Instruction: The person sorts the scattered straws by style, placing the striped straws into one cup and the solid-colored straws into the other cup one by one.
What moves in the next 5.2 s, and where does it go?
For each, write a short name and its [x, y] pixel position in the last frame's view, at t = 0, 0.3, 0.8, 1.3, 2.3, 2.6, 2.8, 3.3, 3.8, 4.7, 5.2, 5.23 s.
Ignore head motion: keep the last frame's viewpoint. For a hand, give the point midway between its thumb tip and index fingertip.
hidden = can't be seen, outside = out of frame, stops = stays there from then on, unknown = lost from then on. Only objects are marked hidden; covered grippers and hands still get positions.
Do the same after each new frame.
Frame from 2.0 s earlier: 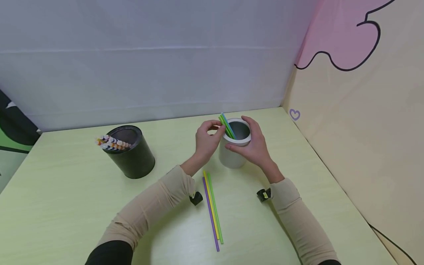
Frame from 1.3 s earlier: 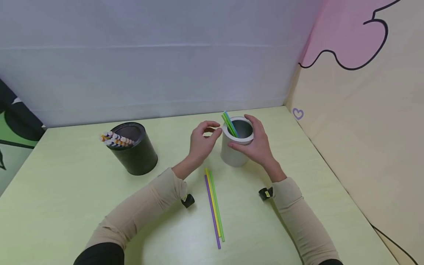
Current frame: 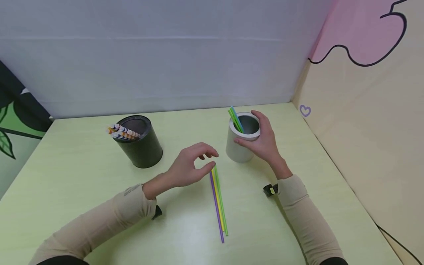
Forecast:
green straw: [221, 200] [221, 200] [221, 200] [222, 200] [221, 201] [222, 199] [222, 196] [223, 181] [222, 169] [212, 112] [219, 106] [220, 107]
left hand: [210, 161] [214, 182] [218, 206] [217, 214] [214, 214] [215, 211] [215, 206] [216, 192] [217, 181] [202, 109] [205, 96] [206, 97]

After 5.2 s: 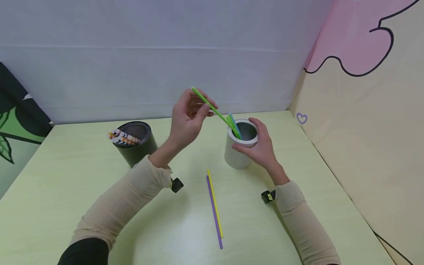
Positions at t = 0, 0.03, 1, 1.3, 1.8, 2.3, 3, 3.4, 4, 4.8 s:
green straw: [217, 113] [218, 114] [231, 128] [232, 129] [234, 129] [234, 129] hidden hidden hidden hidden
left hand: [203, 103] [204, 103] [220, 119] [221, 122] [222, 122] [219, 126] [216, 149] [222, 173] [213, 210] [207, 211]

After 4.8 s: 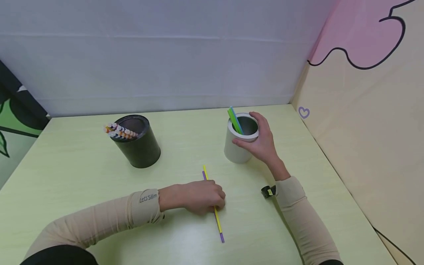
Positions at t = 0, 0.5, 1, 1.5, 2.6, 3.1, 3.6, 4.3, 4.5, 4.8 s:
yellow straw: [213, 199] [215, 195] [219, 184] [220, 169] [217, 139] [214, 119] [212, 104] [226, 113] [228, 118] [232, 122]
left hand: [207, 207] [210, 203] [215, 194] [220, 176] [216, 132] [204, 105] [193, 88] [211, 97] [213, 100] [218, 106]

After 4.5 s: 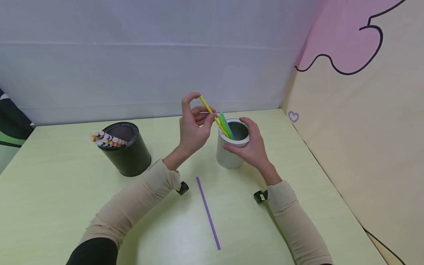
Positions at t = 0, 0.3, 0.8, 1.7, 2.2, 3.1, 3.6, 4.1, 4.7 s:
yellow straw: [219, 123] [223, 127] [224, 129] stops
left hand: [203, 106] [208, 112] [213, 119] [211, 131] [213, 160] [215, 210] [213, 228] [207, 230] [207, 218]

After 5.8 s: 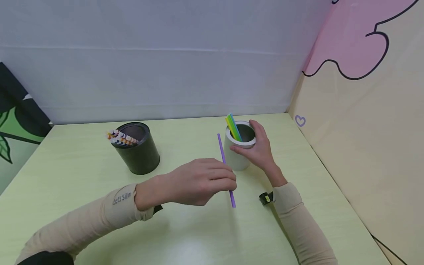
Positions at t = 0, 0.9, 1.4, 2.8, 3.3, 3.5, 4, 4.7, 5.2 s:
purple straw: [226, 170] [218, 118] [222, 122] [231, 131] stops
left hand: [222, 186] [204, 110] [208, 109] [223, 127] [223, 127] [222, 126] [218, 123] [201, 121] [184, 124]

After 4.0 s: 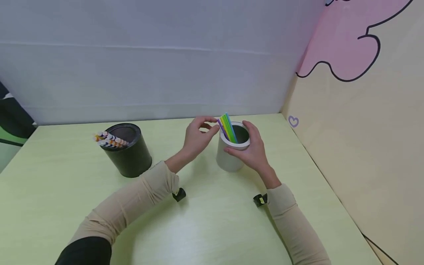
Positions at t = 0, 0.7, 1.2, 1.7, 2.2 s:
left hand: [212, 124] [195, 122] [177, 125] [160, 133] [141, 150]

